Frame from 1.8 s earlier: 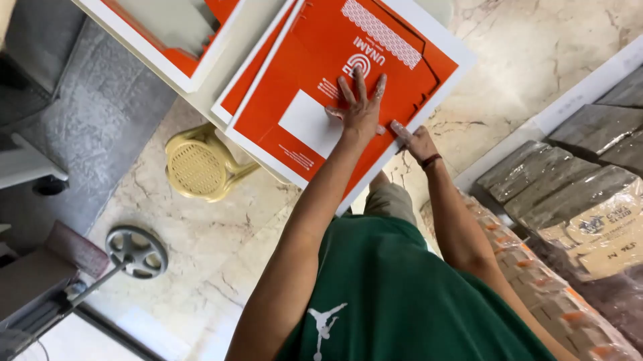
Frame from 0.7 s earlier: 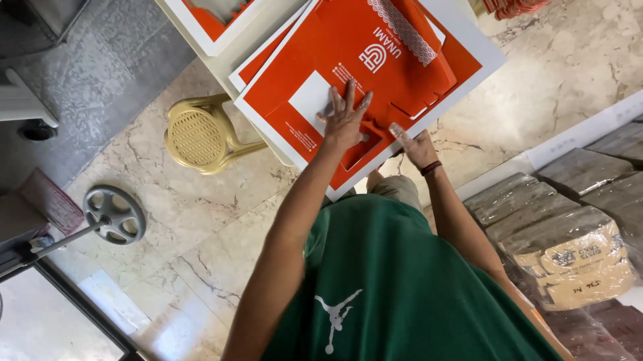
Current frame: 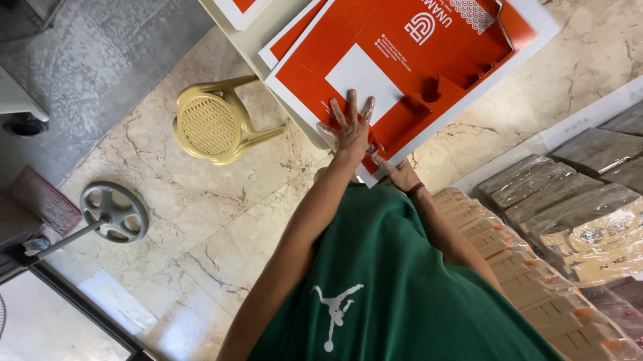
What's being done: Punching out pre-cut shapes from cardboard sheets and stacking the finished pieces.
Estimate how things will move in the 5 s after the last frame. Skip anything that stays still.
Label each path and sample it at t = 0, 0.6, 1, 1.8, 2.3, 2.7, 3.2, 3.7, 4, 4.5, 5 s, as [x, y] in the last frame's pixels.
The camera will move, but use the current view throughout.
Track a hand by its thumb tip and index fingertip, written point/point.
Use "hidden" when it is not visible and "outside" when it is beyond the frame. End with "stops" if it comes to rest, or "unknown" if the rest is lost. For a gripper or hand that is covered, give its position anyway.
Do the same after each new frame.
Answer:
orange cardboard sheets with white border: [400, 55] [406, 57] [401, 56] [387, 106] [368, 85] [347, 102] [373, 86] [377, 82] [383, 74] [389, 49] [387, 46]
left hand: [360, 142]/[370, 99] [353, 132]/[374, 101] [348, 73]/[331, 32] [319, 144]/[306, 127] [330, 158]/[325, 151] [364, 180]/[349, 176] [312, 158]/[282, 172] [321, 162]/[305, 152] [342, 163]/[320, 150] [484, 65]/[463, 20] [484, 45]/[475, 6]
right hand: [372, 161]/[380, 151] [372, 169]/[382, 159] [376, 158]/[377, 166] [417, 168]/[430, 168] [452, 132]/[458, 130] [439, 44]/[446, 35] [473, 21]/[494, 26] [467, 63]/[470, 60] [484, 36]/[485, 43] [488, 26]/[512, 31] [492, 16]/[514, 30]

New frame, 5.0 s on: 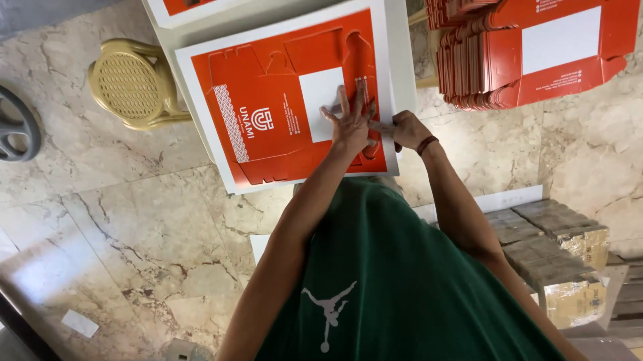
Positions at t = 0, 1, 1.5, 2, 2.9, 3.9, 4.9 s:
orange cardboard sheets with white border: [293, 108] [295, 115] [303, 119] [310, 115] [309, 120] [309, 117] [298, 109]
left hand: [369, 141]/[373, 109] [353, 159]/[367, 116] [313, 169]/[325, 122] [318, 163]/[327, 117] [304, 150]/[326, 117] [258, 173]/[226, 172] [234, 169]/[210, 164]
right hand: [376, 125]/[388, 142] [361, 165]/[362, 166] [319, 166]/[325, 176] [329, 171]/[338, 171] [333, 166]/[339, 167] [386, 99]/[410, 96] [391, 99]/[406, 80]

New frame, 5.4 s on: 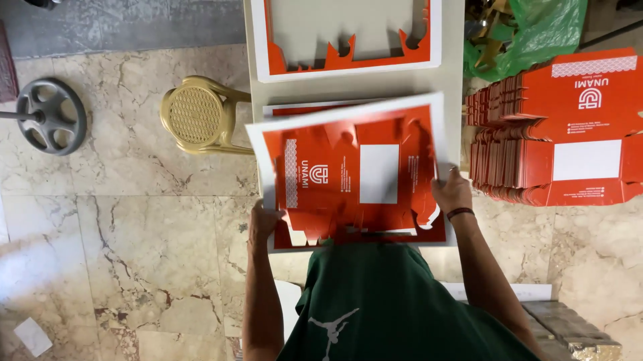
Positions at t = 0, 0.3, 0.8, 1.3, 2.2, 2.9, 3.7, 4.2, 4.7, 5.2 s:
orange cardboard sheets with white border: [350, 174] [352, 172] [363, 176] [359, 127] [341, 22] [341, 0] stops
orange cut-out box blanks: [352, 175] [354, 177] [357, 178] [353, 178] [353, 178] [353, 178] [353, 178] [356, 179] [354, 192] [350, 183]
left hand: [286, 208]/[264, 195] [278, 201]/[256, 189] [293, 210]/[273, 195] [264, 187]/[232, 170] [260, 64]/[235, 51] [296, 77]/[281, 37] [289, 91]/[273, 62] [300, 184]/[278, 167] [298, 188]/[286, 173] [276, 181]/[272, 165]
right hand: [433, 179]/[448, 172] [439, 174]/[456, 161] [445, 183]/[462, 173] [473, 147]/[496, 135] [437, 27]/[459, 7] [391, 41]/outside [402, 85]/[411, 60] [404, 187]/[425, 168] [420, 182]/[433, 166] [433, 207]/[442, 181]

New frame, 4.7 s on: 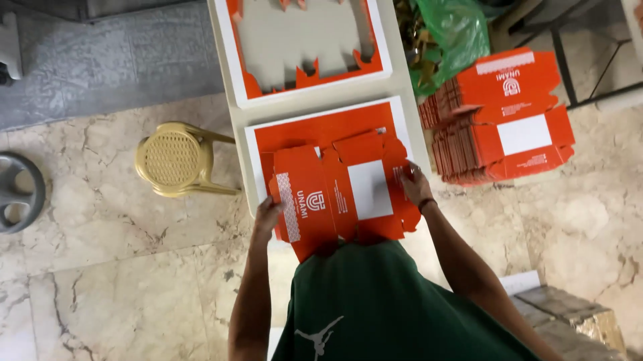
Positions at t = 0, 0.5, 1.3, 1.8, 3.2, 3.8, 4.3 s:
orange cut-out box blanks: [344, 196] [341, 177] [418, 162] [533, 111] [512, 105] stops
orange cardboard sheets with white border: [323, 132] [323, 132] [323, 132] [323, 132] [338, 162] [337, 168] [334, 166]
left hand: [290, 200]/[275, 190] [272, 186]/[266, 170] [350, 145]/[347, 131] [490, 53]/[500, 40] [312, 161]/[297, 147] [271, 139]/[260, 122] [266, 135]/[257, 119]
right hand: [401, 174]/[408, 159] [419, 184]/[421, 160] [482, 197]/[478, 197] [554, 170]/[547, 173] [429, 189]/[431, 184] [415, 204]/[422, 200] [413, 205]/[421, 201]

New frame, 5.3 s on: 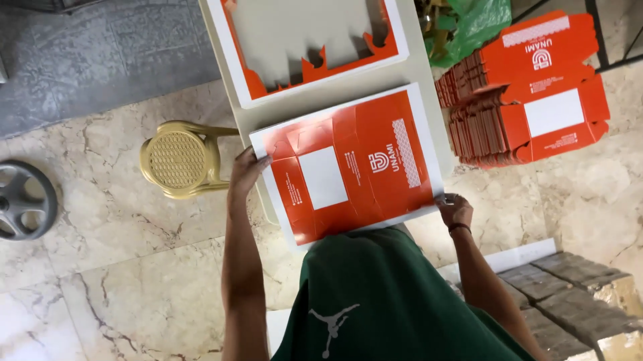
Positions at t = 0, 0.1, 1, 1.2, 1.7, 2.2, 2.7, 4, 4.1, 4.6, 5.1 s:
orange cardboard sheets with white border: [350, 168] [346, 168] [340, 180] [342, 176] [329, 177] [334, 177] [337, 179] [344, 180] [343, 175] [347, 172] [348, 177]
left hand: [267, 158]/[260, 145] [262, 172]/[261, 161] [296, 247]/[280, 237] [333, 253]/[288, 230] [411, 188]/[382, 151] [409, 193]/[393, 158] [419, 194]/[417, 169] [377, 182]/[385, 142] [378, 181]/[385, 139] [325, 138]/[315, 113] [364, 215]/[377, 183]
right hand: [436, 202]/[443, 197] [435, 203]/[442, 198] [438, 214]/[440, 213] [442, 208]/[431, 211] [421, 204]/[423, 201] [432, 178]/[431, 177] [401, 196]/[425, 159] [386, 115]/[400, 127] [393, 116]/[413, 128] [420, 214]/[407, 223] [384, 218]/[379, 219]

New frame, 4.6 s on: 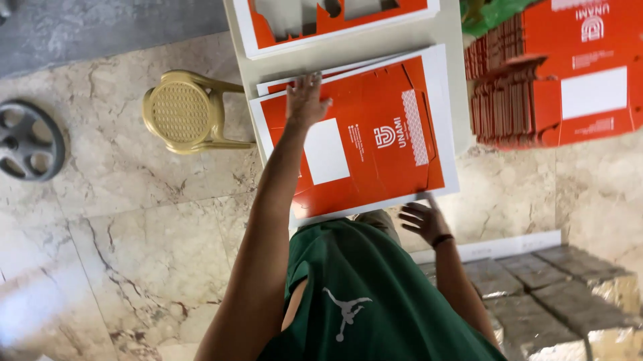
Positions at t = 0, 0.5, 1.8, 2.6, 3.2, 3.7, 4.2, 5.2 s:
orange cardboard sheets with white border: [354, 142] [356, 150] [360, 149] [367, 150] [364, 151] [372, 170] [347, 129] [350, 154]
left hand: [333, 103]/[324, 74] [365, 189]/[384, 156] [352, 195]/[370, 162] [319, 197]/[351, 165] [330, 172]/[337, 145] [347, 135]/[337, 115] [304, 181]/[301, 174] [417, 196]/[422, 151]
right hand: [424, 193]/[410, 201] [386, 194]/[381, 195] [391, 194]/[388, 201] [335, 217]/[337, 233] [332, 227]/[337, 219] [356, 226]/[362, 231] [426, 176]/[456, 168] [421, 185]/[433, 185]

